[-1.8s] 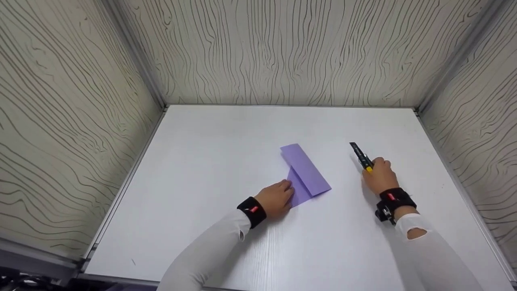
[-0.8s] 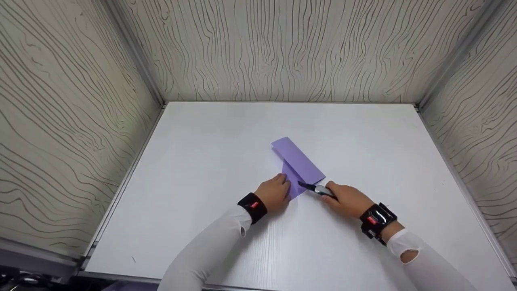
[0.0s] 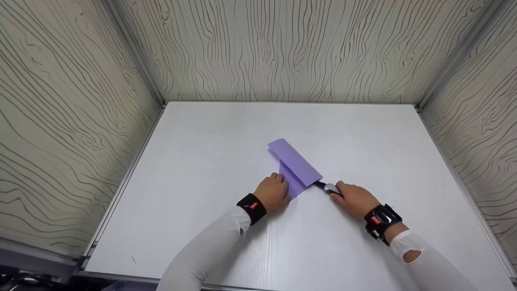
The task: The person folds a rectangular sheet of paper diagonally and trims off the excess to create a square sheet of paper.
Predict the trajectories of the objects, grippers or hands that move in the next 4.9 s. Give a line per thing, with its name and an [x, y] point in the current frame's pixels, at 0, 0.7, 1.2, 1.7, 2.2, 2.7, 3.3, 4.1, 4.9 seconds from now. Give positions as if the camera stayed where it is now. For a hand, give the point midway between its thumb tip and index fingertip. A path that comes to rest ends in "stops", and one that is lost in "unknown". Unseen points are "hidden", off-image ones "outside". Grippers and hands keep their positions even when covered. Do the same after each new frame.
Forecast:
left hand: [292, 198] [298, 196] [302, 197] [306, 195] [305, 192] [305, 196] [304, 197] [300, 201] [296, 191]

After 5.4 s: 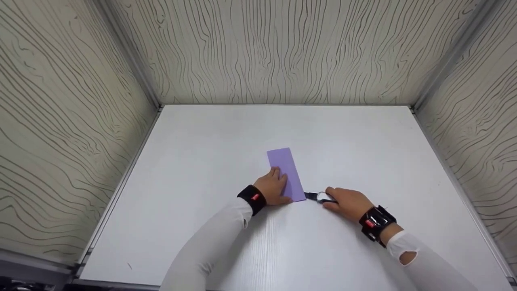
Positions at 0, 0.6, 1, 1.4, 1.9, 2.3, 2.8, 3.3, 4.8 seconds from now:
black and yellow utility knife: [322, 197] [322, 197] [322, 199] [322, 198] [320, 196] [320, 194] [319, 193] [319, 191] [317, 187]
right hand: [332, 209] [332, 209] [332, 209] [332, 210] [330, 207] [329, 206] [329, 204] [328, 203] [326, 198]

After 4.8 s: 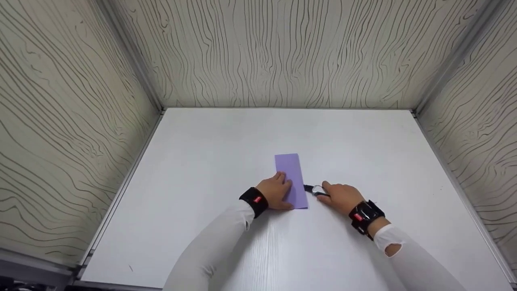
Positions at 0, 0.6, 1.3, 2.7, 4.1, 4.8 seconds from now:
purple paper sheet: [292, 180] [292, 180] [293, 180] [293, 181] [294, 195] [294, 195]
left hand: [297, 200] [297, 201] [297, 200] [297, 200] [297, 210] [296, 212]
right hand: [327, 201] [328, 199] [326, 197] [324, 191] [325, 203] [325, 201]

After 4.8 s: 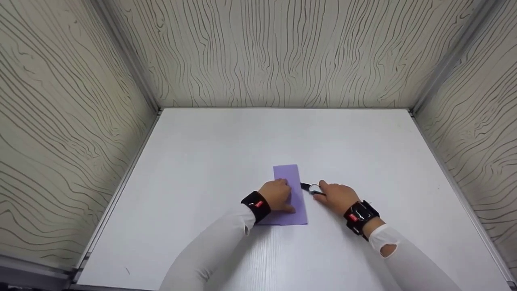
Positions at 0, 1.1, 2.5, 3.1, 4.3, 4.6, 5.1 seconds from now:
black and yellow utility knife: [315, 189] [314, 185] [313, 181] [312, 180] [312, 177] stops
right hand: [323, 201] [322, 196] [321, 192] [321, 190] [320, 186] stops

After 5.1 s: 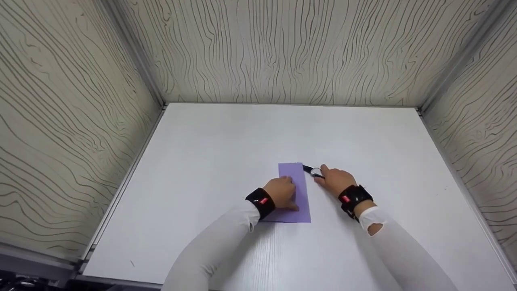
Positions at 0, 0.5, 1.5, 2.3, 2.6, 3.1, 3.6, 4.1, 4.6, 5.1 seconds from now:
purple paper sheet: [297, 193] [297, 194] [291, 200] [290, 200] [288, 199] [287, 198] [286, 192] [285, 191] [283, 190] [292, 185]
black and yellow utility knife: [317, 172] [316, 171] [347, 165] [379, 166] [379, 166] [385, 169] [387, 169] [391, 177] stops
narrow purple paper strip: hidden [295, 192] [297, 189] [296, 188] [296, 188] [296, 187] [295, 182] [297, 182] [293, 180] [316, 172]
left hand: [298, 210] [298, 210] [300, 206] [295, 209] [287, 214] [286, 212] [286, 205] stops
right hand: [325, 184] [324, 183] [358, 177] [387, 182] [387, 183] [395, 182] [395, 180] [324, 179] [296, 201] [315, 195]

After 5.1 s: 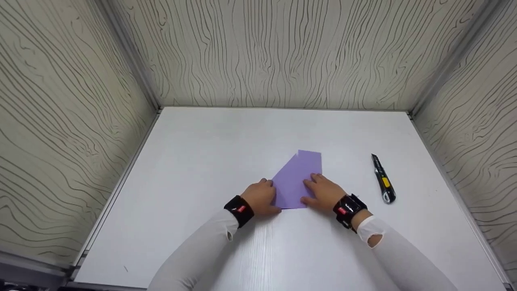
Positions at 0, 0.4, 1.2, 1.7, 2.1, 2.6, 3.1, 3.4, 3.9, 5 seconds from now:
purple paper sheet: [287, 188] [290, 187] [289, 186] [288, 186] [286, 179] [296, 180] [294, 175] [291, 176] [288, 182] [291, 185]
narrow purple paper strip: [311, 175] [336, 175] [343, 176] stops
left hand: [281, 210] [286, 205] [285, 201] [286, 198] [275, 182] [288, 187] [278, 180] [269, 178] [264, 181] [288, 193]
right hand: [310, 197] [335, 192] [308, 186] [303, 190] [307, 183] [314, 182] [320, 186] [320, 191] [319, 198] [310, 191]

